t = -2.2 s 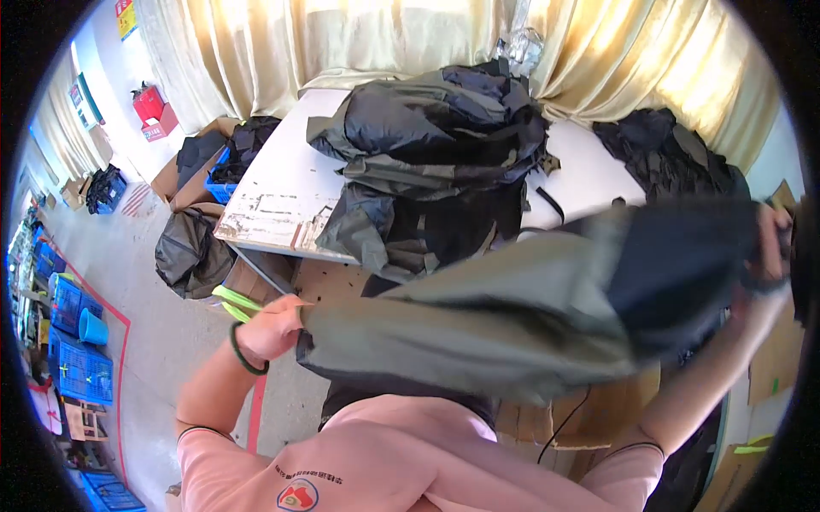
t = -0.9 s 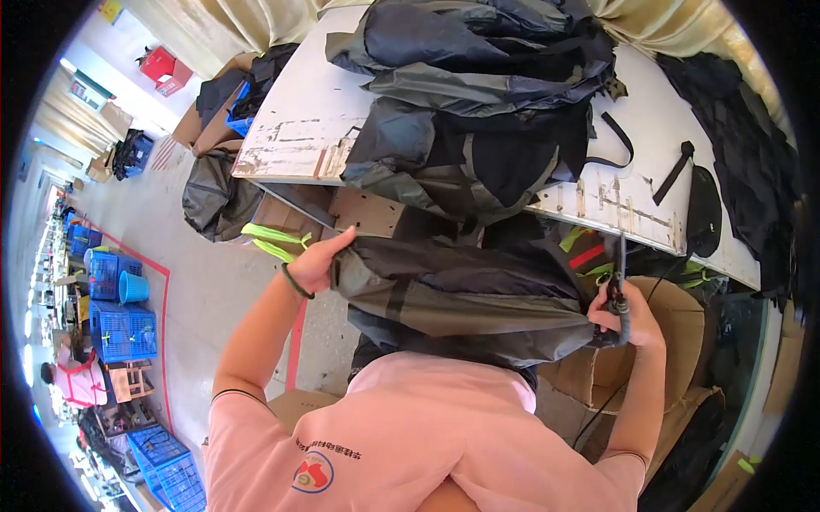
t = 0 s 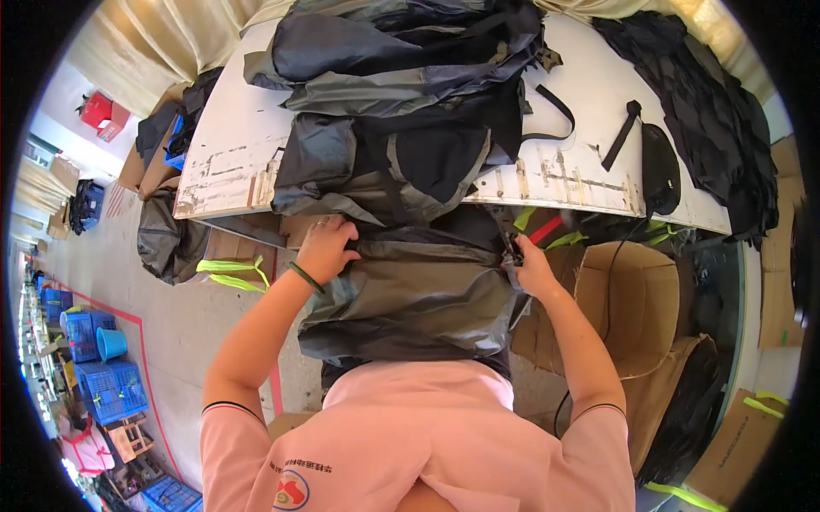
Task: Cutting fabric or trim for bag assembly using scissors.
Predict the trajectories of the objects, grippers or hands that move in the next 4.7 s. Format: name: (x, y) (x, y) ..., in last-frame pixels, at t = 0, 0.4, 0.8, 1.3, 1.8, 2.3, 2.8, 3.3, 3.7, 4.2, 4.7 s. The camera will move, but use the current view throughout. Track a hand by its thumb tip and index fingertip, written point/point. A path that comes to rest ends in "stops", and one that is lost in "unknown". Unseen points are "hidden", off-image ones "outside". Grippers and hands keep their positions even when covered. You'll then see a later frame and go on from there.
scissors: (509, 246) (546, 230) (542, 236) (501, 241) (490, 251) (502, 257) (493, 254) (426, 282) stops
olive and black bag shell: (413, 292) (422, 296) (421, 298) (410, 298) (399, 305) (404, 314) (399, 316) (385, 324) stops
left hand: (355, 258)/(355, 234) (353, 259)/(351, 240) (352, 264)/(345, 247) (345, 275)/(337, 261) (343, 263)/(339, 260) (351, 304)/(356, 275) (363, 302)/(365, 288) (376, 298)/(377, 288) stops
right hand: (510, 267)/(512, 249) (526, 248)/(536, 237) (525, 255)/(535, 245) (502, 266)/(502, 246) (499, 272)/(494, 248) (507, 278)/(505, 256) (491, 284)/(504, 260) (452, 312)/(460, 273) (458, 304)/(459, 275) (455, 309)/(458, 278) (453, 311)/(458, 279)

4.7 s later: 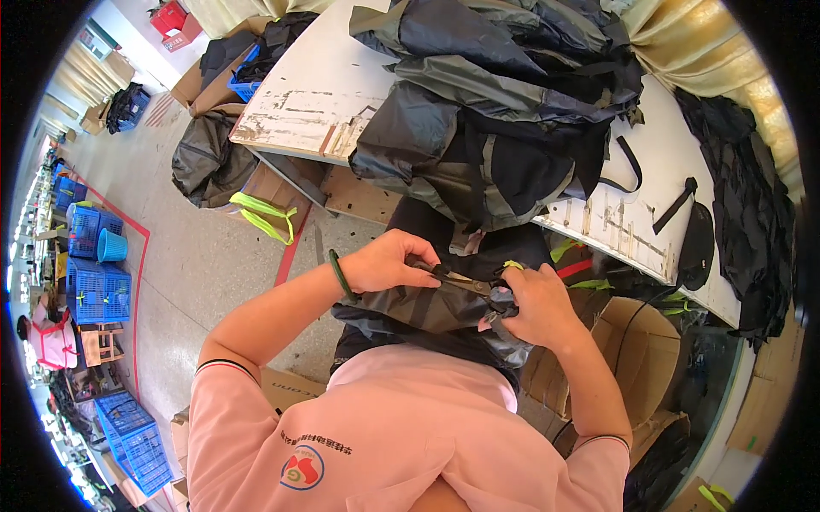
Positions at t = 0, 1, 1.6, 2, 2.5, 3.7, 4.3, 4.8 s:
scissors: (484, 289) (522, 337) (540, 331) (546, 332) (546, 333) (542, 305) (554, 205) (666, 211)
olive and black bag shell: (429, 314) (437, 267) (449, 278) (445, 278) (449, 277) (176, 137) (209, 157) (209, 157)
olive and black bag shell: (474, 157) (474, 157) (474, 157) (474, 157) (474, 157) (474, 157) (471, 172) (489, 171)
left hand: (436, 285)/(436, 277) (394, 185)/(395, 173) (376, 291)/(383, 280) (374, 275)/(385, 270) (373, 306)/(392, 282) (176, 86)/(158, 74) (372, 234)/(418, 198) (326, 148)/(346, 118)
right hand: (498, 319)/(513, 290) (514, 360)/(525, 338) (521, 357)/(530, 345) (531, 354)/(541, 344) (532, 351)/(540, 341) (523, 324)/(536, 314) (559, 232)/(565, 197) (647, 211)/(654, 206)

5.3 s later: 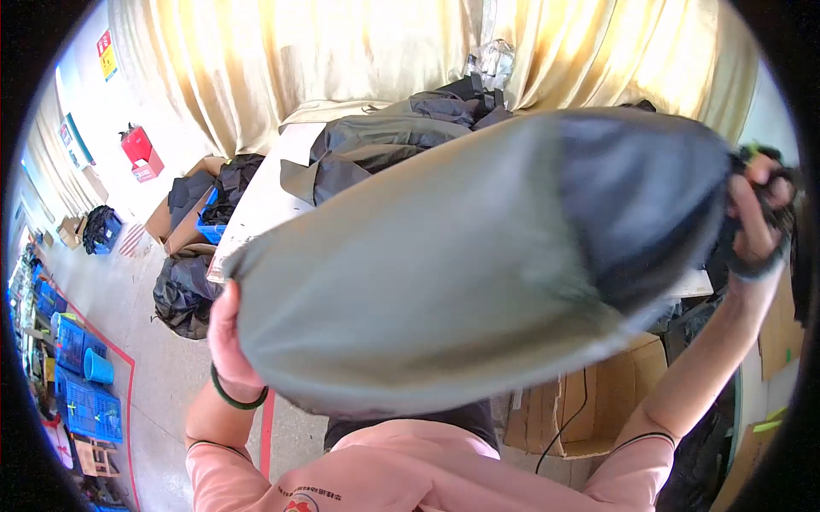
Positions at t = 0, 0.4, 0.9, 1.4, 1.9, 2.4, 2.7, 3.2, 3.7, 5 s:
scissors: (762, 186) (462, 257) (489, 356) (486, 360) (495, 331) (468, 361) (414, 368) (394, 368) (405, 375) (509, 357)
olive and black bag shell: (474, 262) (403, 353) (402, 371) (391, 372) (382, 376) (376, 384) (379, 393) (375, 394) (380, 398) (404, 363)
left hand: (220, 288)/(269, 257) (288, 379)/(300, 376) (359, 365)/(364, 348) (333, 358)/(327, 351) (309, 348)/(306, 336) (313, 362)/(307, 333) (340, 373)/(339, 337) (349, 378)/(351, 340) (350, 381)/(353, 343) (324, 316)/(320, 304)
right hand: (731, 184)/(746, 178) (467, 275)/(474, 256) (485, 373)/(490, 357) (485, 374)/(487, 359) (483, 349)/(490, 342) (470, 382)/(474, 363) (428, 395)/(442, 366) (404, 397)/(417, 365) (418, 401)/(430, 372) (506, 371)/(507, 353)

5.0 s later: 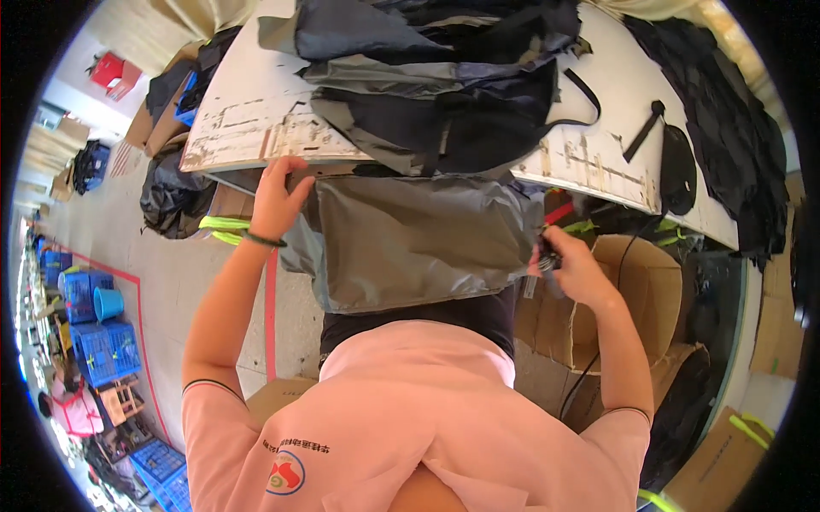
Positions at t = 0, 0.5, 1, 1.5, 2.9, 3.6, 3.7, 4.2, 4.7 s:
scissors: (543, 253) (516, 265) (529, 244) (502, 183) (600, 205) (517, 216) (522, 215) (545, 228) (542, 232)
olive and black bag shell: (413, 241) (407, 233) (157, 195) (164, 199) stops
olive and black bag shell: (433, 128) (433, 128) (433, 128) (436, 114) (410, 268) (422, 270) (422, 270) (420, 276) (419, 277)
left hand: (315, 186)/(309, 170) (392, 287)/(422, 266) (90, 179)/(87, 158) (401, 86)/(402, 62) (251, 211)/(258, 206) (347, 234)/(346, 211) (348, 235)/(342, 214) (355, 240)/(347, 215) (363, 241)/(354, 227)
right hand: (538, 270)/(542, 249) (512, 290)/(520, 270) (513, 258)/(525, 240) (484, 207)/(499, 185) (583, 262)/(596, 237) (509, 233)/(517, 217) (510, 230)/(520, 217) (534, 243)/(541, 230) (535, 251)/(539, 235)

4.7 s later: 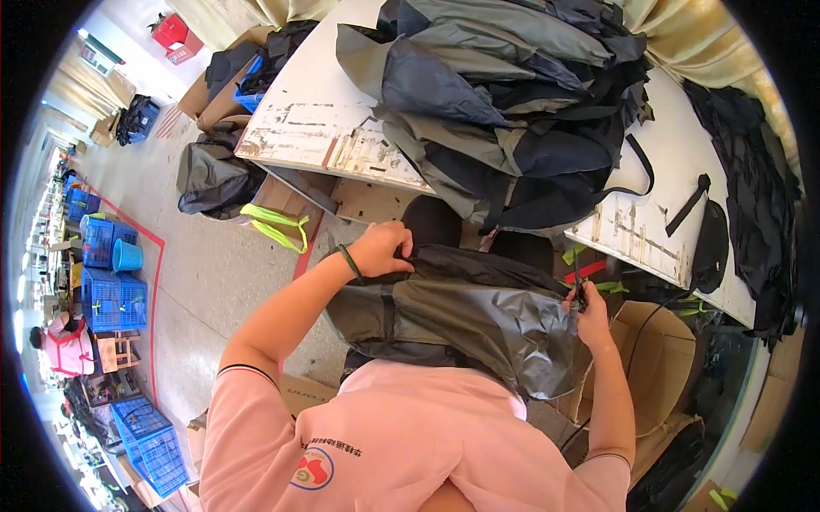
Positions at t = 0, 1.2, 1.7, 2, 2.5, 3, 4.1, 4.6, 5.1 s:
scissors: (578, 292) (479, 279) (483, 286) (483, 288) (552, 296) (551, 330) (563, 339) (560, 345) (559, 346)
olive and black bag shell: (455, 314) (440, 321) (441, 323) (442, 324) (436, 284) (441, 260) (466, 279) stops
left hand: (411, 270)/(404, 254) (425, 290)/(428, 273) (426, 291)/(429, 276) (428, 294)/(431, 279) (386, 222)/(388, 207) (369, 190)/(363, 177) (512, 337)/(521, 327) (513, 338)/(517, 335) (513, 336)/(518, 333)
right hand: (568, 309)/(575, 295) (497, 307)/(510, 278) (501, 314)/(517, 288) (491, 318)/(516, 288) (542, 315)/(554, 297) (551, 346)/(556, 325) (547, 352)/(559, 338) (576, 374)/(586, 351) (576, 374)/(587, 351)

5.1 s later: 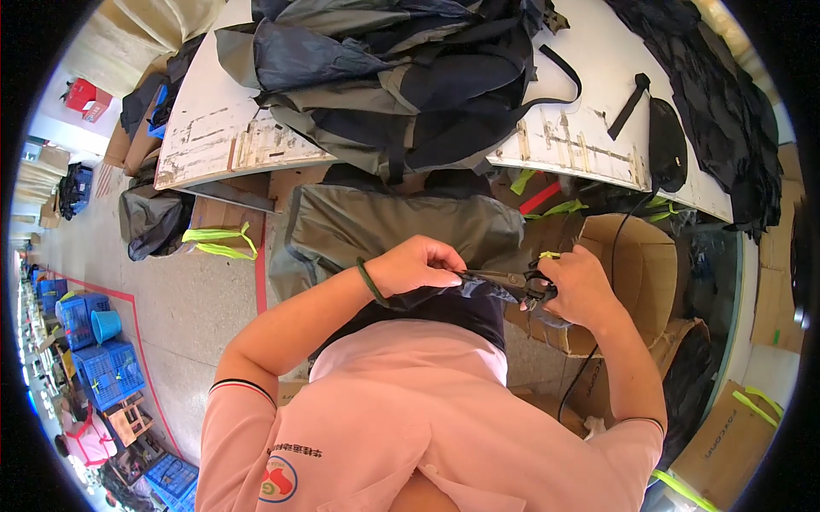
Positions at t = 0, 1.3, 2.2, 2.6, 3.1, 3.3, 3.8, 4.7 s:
scissors: (518, 282) (470, 148) outside (472, 1) (586, 30) hidden outside (521, 55)
olive and black bag shell: (401, 239) (143, 217) stops
pile of olive and black bag shells: (395, 74) (378, 27) outside outside outside outside (397, 54) (394, 38)
left hand: (459, 284)/(464, 279) (343, 179)/(356, 139) (349, 1)/outside (359, 3)/outside (410, 6)/outside outside (300, 7)/outside (299, 66)/(323, 51)
right hand: (545, 307)/(550, 280) (488, 168)/(484, 147) (476, 12)/outside (463, 10)/outside (548, 17)/(561, 13) unknown

